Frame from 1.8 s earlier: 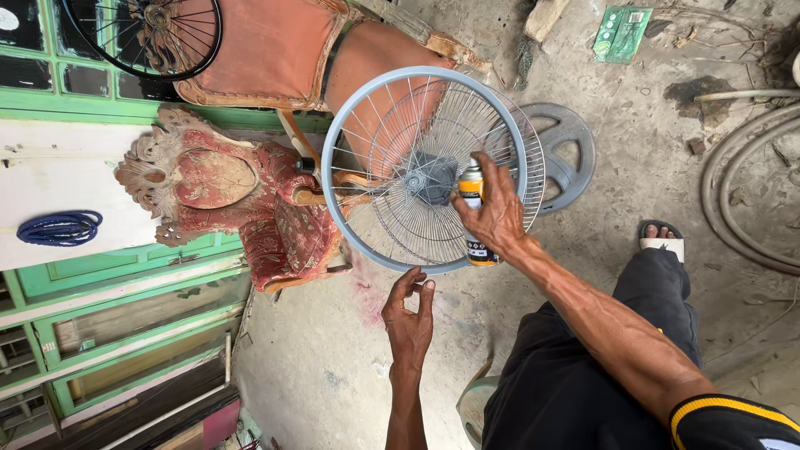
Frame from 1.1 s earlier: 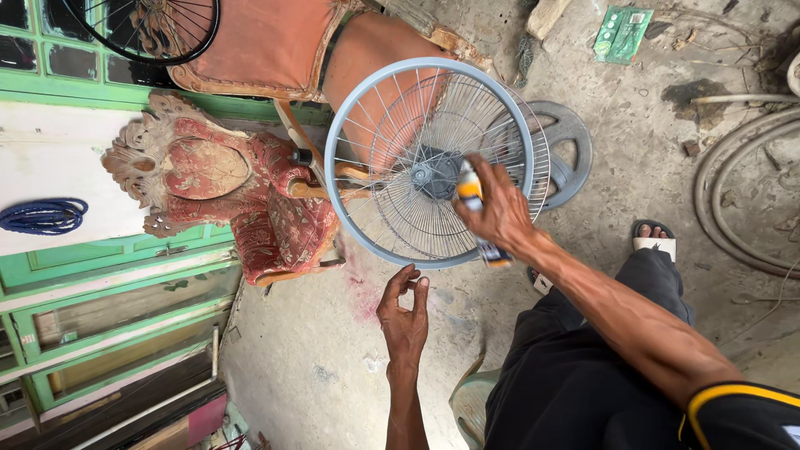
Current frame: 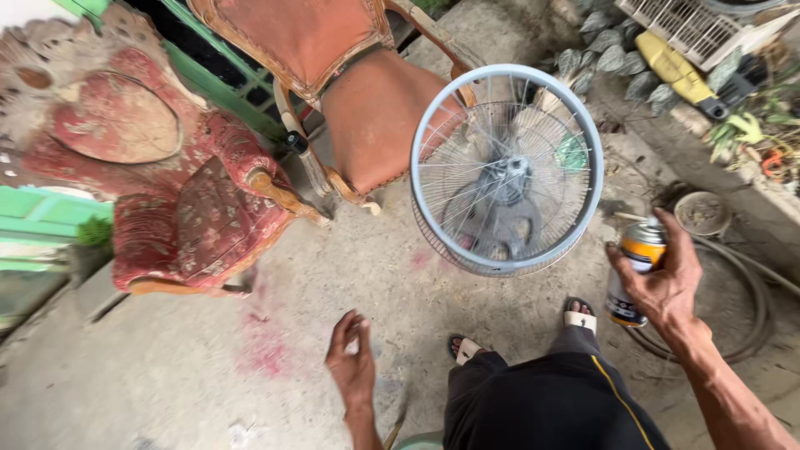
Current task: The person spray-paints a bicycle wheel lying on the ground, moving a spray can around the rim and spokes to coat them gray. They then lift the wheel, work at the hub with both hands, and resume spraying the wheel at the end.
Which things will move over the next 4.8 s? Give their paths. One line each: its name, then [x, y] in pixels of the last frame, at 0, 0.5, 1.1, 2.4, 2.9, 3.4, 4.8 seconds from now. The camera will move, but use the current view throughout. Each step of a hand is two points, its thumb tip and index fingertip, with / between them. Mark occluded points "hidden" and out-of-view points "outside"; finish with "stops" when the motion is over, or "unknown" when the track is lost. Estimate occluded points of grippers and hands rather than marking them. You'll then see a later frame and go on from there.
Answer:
orange and white spray paint can: [635, 271] [534, 281] [291, 229] [247, 346] [285, 335] [349, 334] [313, 256]
left hand: [370, 327]/[357, 312] [297, 357]/[291, 351] [210, 303]/[209, 302] [229, 231]/[235, 225] [217, 200]/[223, 197] [173, 55]/[179, 55] [298, 48]/[310, 48]
right hand: [611, 249]/[654, 211] [514, 265]/[557, 225] [277, 230]/[285, 190] [256, 326]/[278, 326] [293, 317]/[320, 318] [354, 315]/[390, 322] [328, 244]/[351, 268]

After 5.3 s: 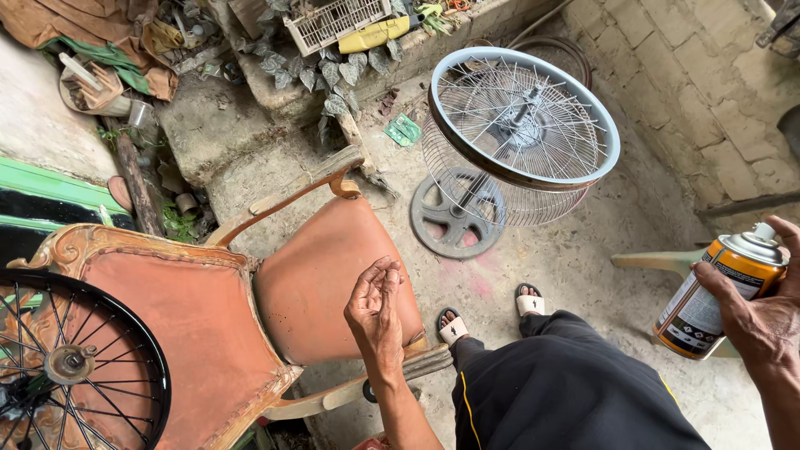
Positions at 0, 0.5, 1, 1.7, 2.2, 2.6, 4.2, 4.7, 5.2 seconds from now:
orange and white spray paint can: [718, 294] [729, 254] [620, 55] [584, 51] [599, 51] [577, 40] [727, 65] outside [502, 20]
left hand: [393, 273]/[390, 263] [401, 268]/[399, 258] [443, 283]/[434, 279] [493, 289]/[483, 285] [488, 285]/[478, 282] [486, 281]/[477, 278] [504, 238]/[488, 238] [598, 276]/[577, 281] [698, 218]/[678, 231]
right hand: [698, 273]/[762, 229] [688, 249]/[740, 202] [610, 87]/[592, 44] [595, 76]/[559, 53] [602, 74]/[568, 54] [583, 66]/[551, 35] [702, 68]/[706, 38] [673, 14]/outside [508, 31]/[486, 33]

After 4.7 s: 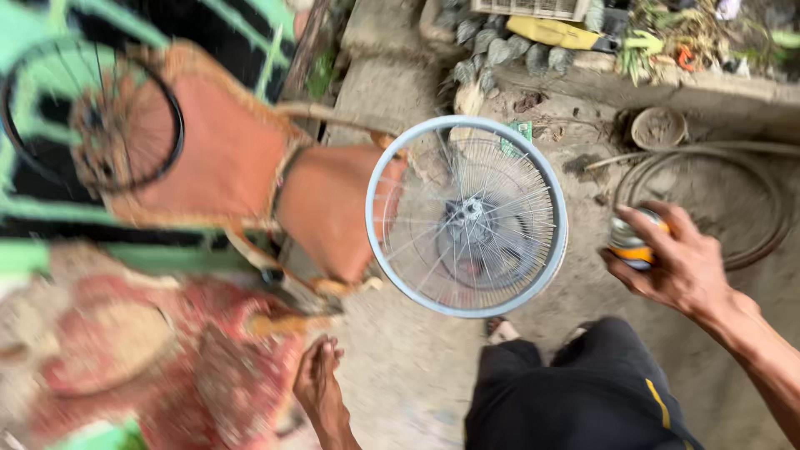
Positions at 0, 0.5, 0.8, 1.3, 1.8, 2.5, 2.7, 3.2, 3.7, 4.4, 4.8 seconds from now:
orange and white spray paint can: [639, 241] [506, 121] [521, 107] [523, 112] [580, 112] [560, 62] [538, 68] [432, 145] [437, 94] [448, 159] [452, 150]
left hand: [329, 345]/[326, 336] [436, 400]/[428, 394] [503, 435]/[496, 436] [542, 436]/[535, 430] [550, 426]/[537, 417] [575, 356]/[558, 358] [578, 336]/[561, 340] [622, 361]/[607, 368] [626, 378]/[612, 380] [610, 361]/[597, 364] [588, 361]/[580, 366]
right hand: [610, 255]/[622, 207] [509, 134]/[477, 120] [523, 129]/[490, 105] [528, 126]/[487, 118] [572, 135]/[538, 106] [541, 85]/[526, 46] [535, 92]/[508, 64] [445, 177]/[431, 200] [448, 137]/[418, 161] [464, 186]/[439, 213] [468, 182]/[431, 195]

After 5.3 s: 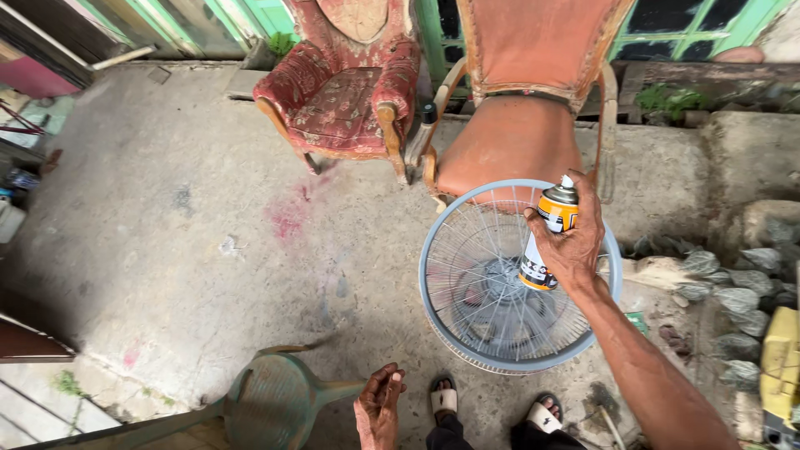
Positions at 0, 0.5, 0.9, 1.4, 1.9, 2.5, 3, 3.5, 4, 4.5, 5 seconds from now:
orange and white spray paint can: [549, 236] [510, 263] [501, 256] [452, 303] [452, 281] [461, 267] [479, 383] [446, 338] [404, 376] [343, 347] [306, 281]
left hand: [395, 373]/[391, 369] [341, 374]/[342, 368] [319, 381]/[323, 372] [319, 388]/[321, 378] [328, 395]/[329, 382] [328, 401]/[331, 390] [319, 403]/[322, 390] [324, 396]/[327, 382] [326, 393]/[325, 359] [353, 367]/[359, 344] [325, 305]/[323, 287]
right hand: [527, 214]/[568, 175] [500, 235]/[541, 203] [497, 230]/[537, 205] [438, 283]/[464, 250] [436, 263]/[457, 229] [447, 250]/[468, 217] [456, 362]/[468, 327] [427, 319]/[439, 282] [382, 367]/[396, 334] [315, 358]/[333, 305] [322, 315]/[360, 273]

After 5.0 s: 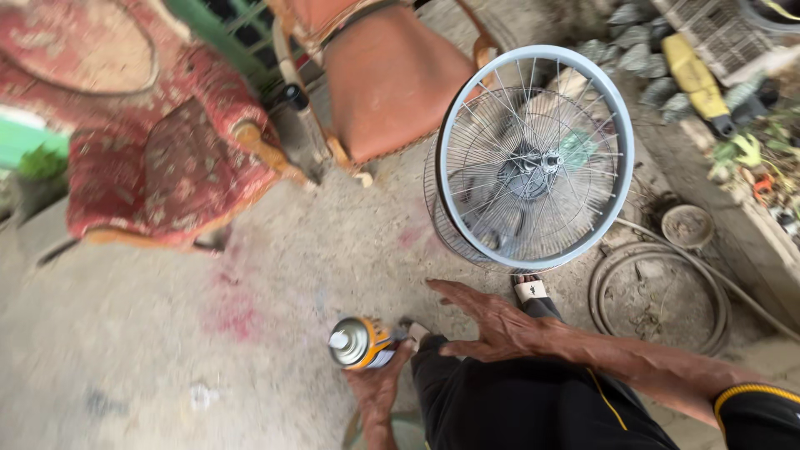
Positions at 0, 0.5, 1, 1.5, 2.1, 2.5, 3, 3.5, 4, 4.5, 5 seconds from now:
orange and white spray paint can: [365, 344] [263, 338] [262, 275] [363, 257] [522, 305] [589, 247] [617, 251] [612, 271] [592, 333] [588, 329] [590, 326]
left hand: [407, 345]/[387, 332] [299, 348]/[280, 326] [291, 289]/[280, 266] [342, 294]/[356, 242] [333, 260]/[333, 251] [363, 271]/[362, 263] [371, 276]/[369, 269] [364, 276]/[362, 268] [371, 269]/[368, 262] [371, 268]/[369, 260] [378, 262]/[375, 255]
right hand: [446, 354]/[433, 280] [361, 340]/[373, 281] [276, 287]/[283, 230] [342, 268]/[397, 230] [497, 299]/[555, 280] [562, 257]/[589, 217] [589, 257]/[608, 213] [587, 268]/[624, 236] [573, 320]/[614, 295] [570, 314]/[614, 288] [572, 311]/[618, 285]

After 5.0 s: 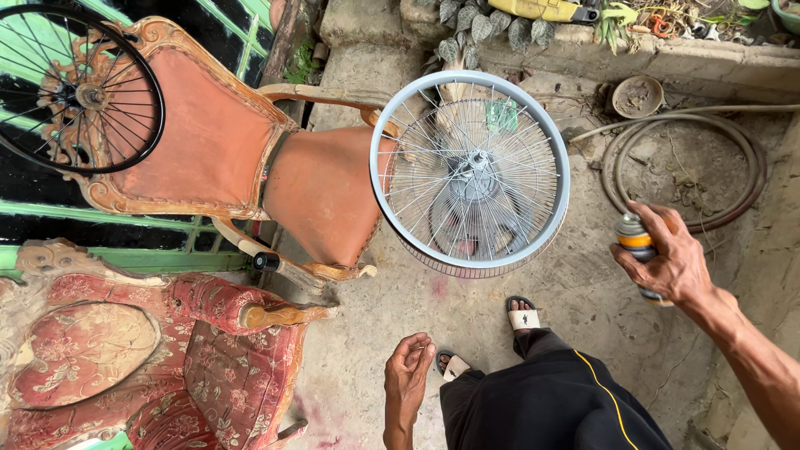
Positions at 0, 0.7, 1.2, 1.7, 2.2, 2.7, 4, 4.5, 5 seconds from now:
orange and white spray paint can: [641, 252] [565, 134] [581, 137] [599, 180] [532, 288] [355, 348] [268, 293] [287, 286] [286, 287]
left hand: [432, 343]/[426, 337] [430, 362]/[427, 359] [426, 349]/[419, 345] [425, 341]/[418, 335] [410, 331]/[407, 316] [364, 387]/[362, 311] [285, 293]/[267, 285] [304, 285]/[289, 278] [304, 290]/[283, 277]
right hand: [616, 252]/[630, 203] [536, 164]/[505, 146] [572, 167]/[545, 125] [584, 198]/[575, 160] [516, 299]/[522, 254] [339, 366]/[339, 322] [391, 304]/[404, 276] unknown

